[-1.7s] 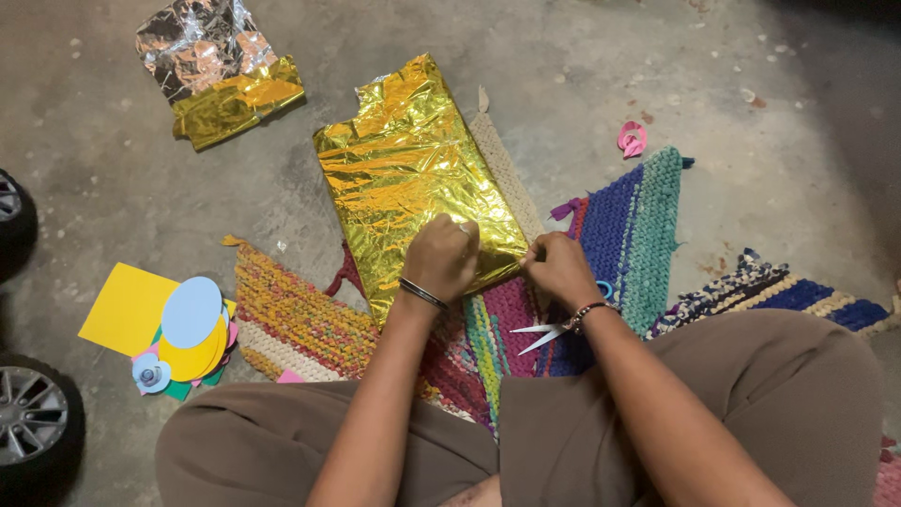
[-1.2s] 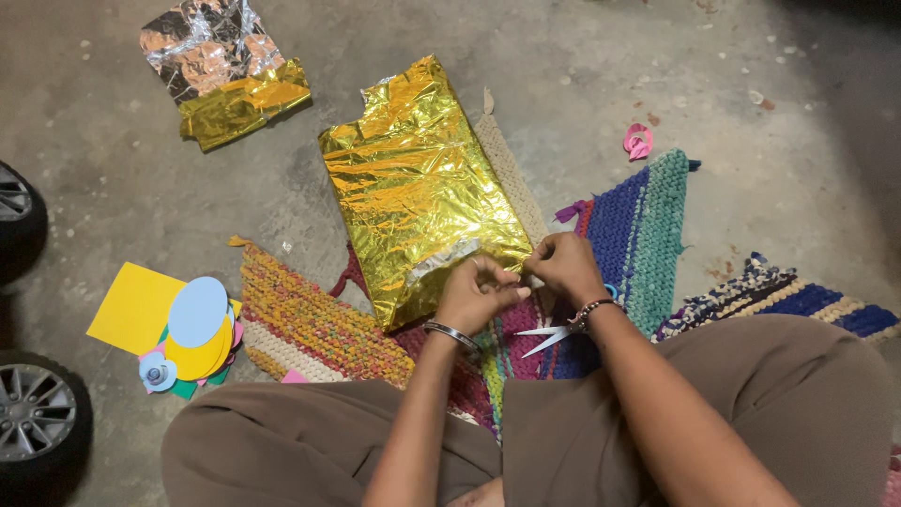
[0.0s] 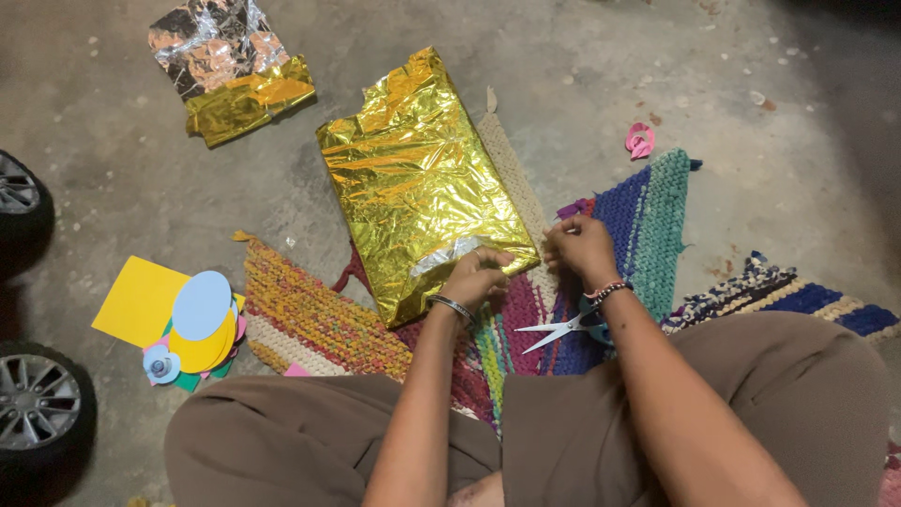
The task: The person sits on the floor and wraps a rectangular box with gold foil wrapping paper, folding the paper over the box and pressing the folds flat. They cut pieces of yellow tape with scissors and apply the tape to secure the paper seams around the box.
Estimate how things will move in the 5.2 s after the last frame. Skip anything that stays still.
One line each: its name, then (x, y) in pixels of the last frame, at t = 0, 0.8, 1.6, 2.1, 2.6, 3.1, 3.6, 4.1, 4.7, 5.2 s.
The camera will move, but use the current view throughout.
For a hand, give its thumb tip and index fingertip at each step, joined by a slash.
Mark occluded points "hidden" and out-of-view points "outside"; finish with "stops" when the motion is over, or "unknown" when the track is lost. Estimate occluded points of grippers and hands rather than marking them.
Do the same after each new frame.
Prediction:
left hand: (505, 278)/(507, 262) (502, 275)/(507, 258) (499, 274)/(509, 249) (500, 277)/(508, 251) (500, 276)/(509, 251) (500, 279)/(509, 253) (503, 281)/(513, 254) (507, 281)/(508, 256) (437, 261)/(439, 244) (497, 250)/(495, 237)
right hand: (549, 235)/(548, 235) (514, 272)/(515, 273) (532, 257)/(533, 252) (524, 259)/(528, 252) (520, 259)/(534, 249) (524, 248)/(530, 249) (533, 228)/(557, 232) (528, 244)/(552, 230) (557, 218)/(561, 217) (561, 210)/(565, 212)

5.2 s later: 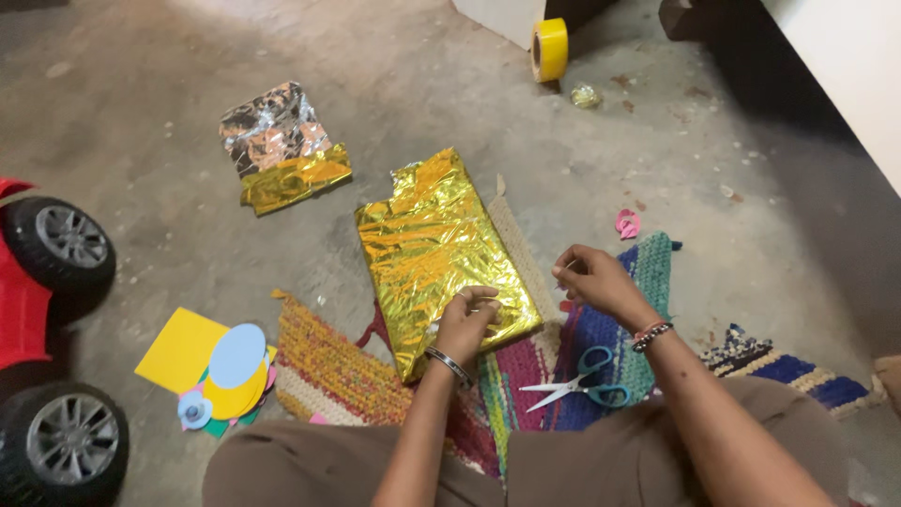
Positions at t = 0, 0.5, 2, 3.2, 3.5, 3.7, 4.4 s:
yellow tape roll: (549, 49) (549, 49) (594, 167) (636, 208) (642, 216) (637, 227) (574, 279)
left hand: (497, 306)/(495, 293) (505, 254)/(499, 240) (538, 224)/(532, 192) (547, 189)/(543, 185) (557, 188)/(556, 165) (565, 203)/(560, 177) (562, 312)/(543, 272)
right hand: (556, 271)/(560, 273) (567, 252)/(583, 210) (593, 192)/(589, 183) (632, 207)/(641, 218) (640, 218)/(646, 229) (641, 221)/(632, 226) (579, 252)/(578, 258)

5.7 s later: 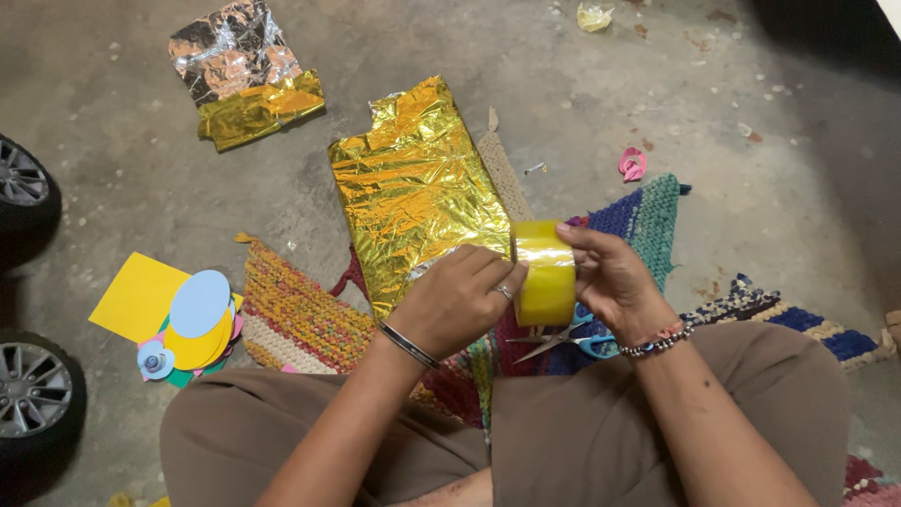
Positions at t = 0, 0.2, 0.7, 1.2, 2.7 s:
yellow tape roll: (543, 272) (542, 275) (540, 274) (538, 275) (520, 261)
left hand: (510, 289)/(521, 267) (513, 292)/(518, 279) (507, 291)/(519, 271) (510, 278)/(506, 251) (499, 264)/(500, 253)
right hand: (565, 228)/(564, 233) (563, 228)/(565, 235) (559, 224)/(565, 233) (555, 229)/(547, 231) (529, 289)/(505, 240)

